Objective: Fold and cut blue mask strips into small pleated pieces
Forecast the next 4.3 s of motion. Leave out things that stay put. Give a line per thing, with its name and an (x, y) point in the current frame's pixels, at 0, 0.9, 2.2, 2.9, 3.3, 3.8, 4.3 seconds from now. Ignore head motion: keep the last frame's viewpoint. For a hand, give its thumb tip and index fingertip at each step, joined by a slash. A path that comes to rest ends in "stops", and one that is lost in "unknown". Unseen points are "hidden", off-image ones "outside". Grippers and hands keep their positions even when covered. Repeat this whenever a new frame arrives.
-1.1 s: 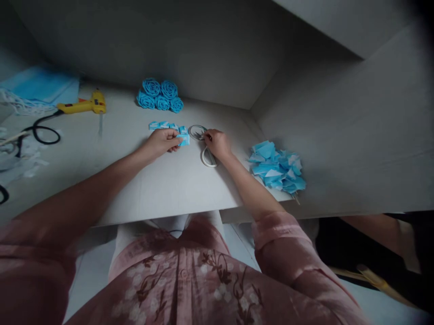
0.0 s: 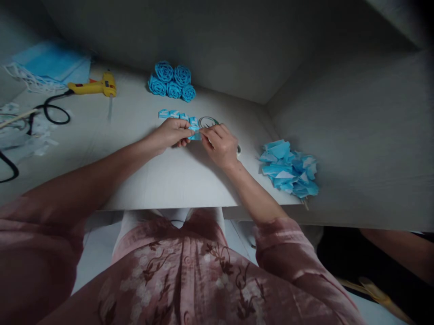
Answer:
folded blue mask piece: (195, 135) (196, 134) (195, 132) (202, 127) (199, 125) (191, 120) (192, 118)
left hand: (191, 133)/(190, 136) (191, 133)/(189, 136) (198, 134)/(192, 135) (206, 138)/(200, 136) (198, 131)/(190, 134) (190, 122)/(187, 127) (189, 121)/(188, 126)
right hand: (203, 132)/(198, 133) (205, 132)/(199, 132) (211, 126)/(204, 118) (204, 126)/(198, 114) (201, 130)/(198, 117) (221, 119)/(219, 109) (217, 130)/(214, 125)

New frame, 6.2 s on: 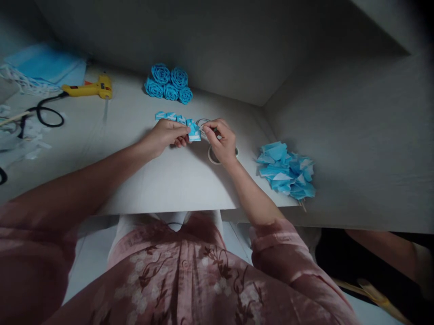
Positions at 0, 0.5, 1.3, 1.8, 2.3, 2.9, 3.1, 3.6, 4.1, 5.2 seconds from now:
left hand: (194, 130)/(189, 136) (192, 132)/(189, 138) (198, 129)/(189, 135) (189, 128)/(185, 129) (193, 127)/(189, 137) (195, 136)/(187, 139) (196, 136)/(187, 139) (197, 136)/(188, 138) (198, 142)/(188, 143) (193, 140)/(189, 140)
right hand: (205, 125)/(200, 130) (200, 131)/(195, 133) (197, 134)/(193, 134) (198, 134)/(190, 131) (195, 135)/(193, 114) (200, 127)/(196, 114) (199, 129)/(196, 115) (202, 124)/(197, 115) (202, 125)/(197, 114) (193, 136)/(193, 116)

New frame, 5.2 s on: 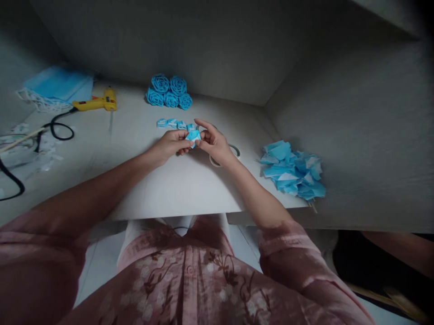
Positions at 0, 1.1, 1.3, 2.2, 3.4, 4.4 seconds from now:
left hand: (193, 144)/(189, 144) (193, 142)/(189, 142) (194, 140)/(190, 139) (195, 145)/(189, 145) (193, 135)/(186, 136) (193, 137)/(186, 137)
right hand: (193, 140)/(192, 121) (196, 138)/(193, 117) (195, 138)/(193, 117) (202, 129)/(200, 116) (200, 131)/(197, 125) (197, 133)/(196, 117)

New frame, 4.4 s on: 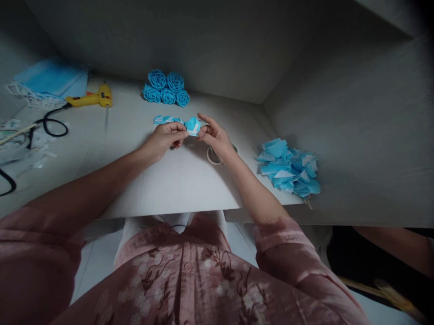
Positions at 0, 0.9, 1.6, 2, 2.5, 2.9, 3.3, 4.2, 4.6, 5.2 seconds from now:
folded blue mask piece: (193, 126) (182, 133) (191, 131) (189, 136) (152, 118) (143, 112) hidden hidden (143, 110) (143, 110)
white-handled scissors: (213, 152) (213, 152) (213, 152) (213, 152) (213, 152) (213, 152) (215, 141) (234, 133) stops
left hand: (190, 135)/(184, 135) (174, 137)/(173, 142) (185, 137)/(183, 140) (189, 133)/(189, 129) (146, 110)/(151, 110) (144, 116)/(146, 102) (150, 122)/(154, 119) (159, 120)/(164, 112) (182, 132)/(192, 128) (192, 138)/(196, 132)
right hand: (195, 131)/(194, 115) (211, 119)/(212, 110) (193, 134)/(192, 126) (189, 141)/(188, 123) (216, 123)/(215, 112) (217, 141)/(221, 129) (214, 150)/(218, 131) (233, 138)/(238, 127) (208, 138)/(206, 139) (200, 135)/(199, 139)

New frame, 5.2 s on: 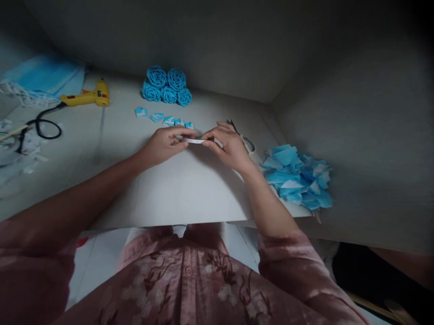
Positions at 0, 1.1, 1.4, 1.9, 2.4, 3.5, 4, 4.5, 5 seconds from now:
white-handled scissors: (239, 135) (237, 136) (237, 136) (210, 126) (194, 141) (199, 138) (176, 162) (195, 141) (195, 142)
thin white tape roll: (195, 140) (183, 115) (181, 119) (177, 115) (180, 116) (195, 123) (186, 122) (176, 117) (179, 129)
left hand: (192, 143)/(196, 136) (181, 121)/(185, 126) (176, 107)/(182, 123) (170, 102)/(178, 121) (175, 108)/(181, 123) (183, 134)/(187, 139) (183, 124)/(182, 133) (171, 101)/(173, 124) (175, 106)/(178, 133)
right hand: (200, 140)/(200, 143) (238, 139)/(243, 133) (237, 141)/(244, 133) (228, 131)/(196, 129) (217, 139)/(185, 149) (219, 136)/(187, 147) (187, 179)/(172, 168) (216, 138)/(188, 153) (214, 138)/(188, 154)

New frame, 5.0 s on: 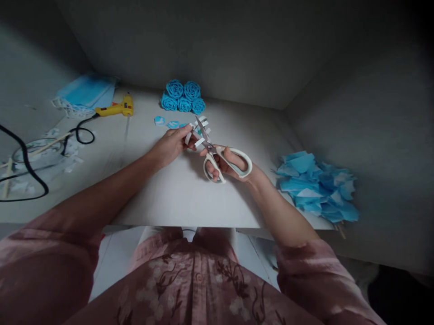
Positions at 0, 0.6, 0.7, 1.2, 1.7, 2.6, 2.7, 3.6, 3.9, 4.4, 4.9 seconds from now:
white-handled scissors: (210, 148) (211, 148) (212, 148) (215, 146) (205, 159) (240, 124) (236, 125) (273, 112) (250, 121) (223, 138) (226, 140)
thin white tape roll: (195, 136) (199, 138) (199, 137) (202, 133) (191, 143) (189, 132) (189, 131) (235, 136) (228, 136) stops
small white tape piece: hidden hidden hidden hidden hidden (234, 101) (232, 102) (278, 85) (247, 96) (206, 118) (176, 131)
left hand: (191, 116)/(193, 139) (200, 134)/(195, 148) (200, 136)/(196, 149) (195, 136)/(196, 147) (196, 127)/(197, 144) (187, 115)/(194, 133) (187, 123)/(195, 132) (233, 147)/(234, 148) (224, 116)/(225, 120) (203, 116)/(199, 124) (176, 132)/(171, 141)
right hand: (227, 144)/(201, 159) (223, 141)/(198, 159) (225, 140)/(199, 158) (229, 141)/(203, 157) (219, 162)/(197, 170) (252, 125)/(227, 127) (248, 122)/(226, 126) (278, 109)/(255, 104) (255, 122)/(233, 120) (229, 148)/(215, 143) (228, 153)/(226, 138)

